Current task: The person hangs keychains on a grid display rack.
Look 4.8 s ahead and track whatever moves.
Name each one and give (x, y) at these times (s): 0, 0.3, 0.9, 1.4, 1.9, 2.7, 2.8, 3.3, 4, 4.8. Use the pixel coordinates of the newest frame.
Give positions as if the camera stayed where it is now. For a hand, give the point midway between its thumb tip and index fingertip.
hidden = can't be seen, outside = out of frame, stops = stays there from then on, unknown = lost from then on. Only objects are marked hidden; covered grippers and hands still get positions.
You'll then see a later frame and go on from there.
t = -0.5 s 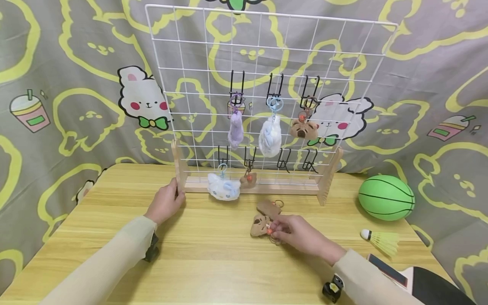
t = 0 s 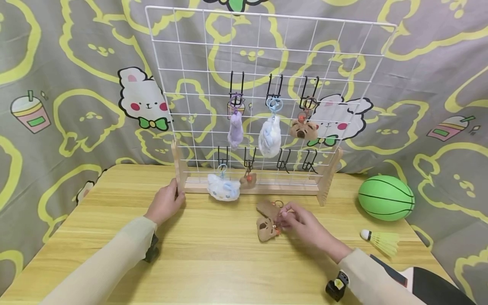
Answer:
brown capybara plush keychain: (266, 230) (272, 226) (280, 205) (277, 192) (276, 184) stops
brown capybara plush keychain: (267, 209) (267, 209) (267, 209) (267, 209) (267, 209) (267, 209) (267, 209) (267, 209) (269, 210) (283, 212)
right hand: (283, 218) (287, 209) (294, 182) (290, 168) (289, 166) (294, 183) (292, 190) (280, 206) (285, 205) (293, 199)

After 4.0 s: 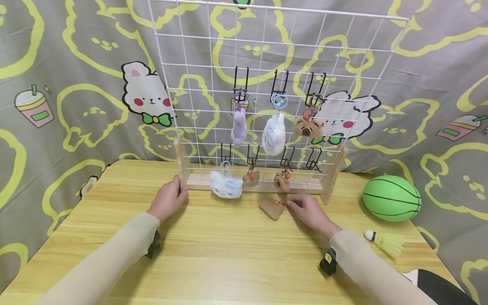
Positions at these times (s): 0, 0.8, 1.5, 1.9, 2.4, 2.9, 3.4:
brown capybara plush keychain: (271, 208) (286, 211) (303, 212) (316, 200) (312, 187) (308, 183) (309, 184)
right hand: (288, 204) (296, 198) (312, 189) (329, 177) (325, 165) (320, 166) (325, 169)

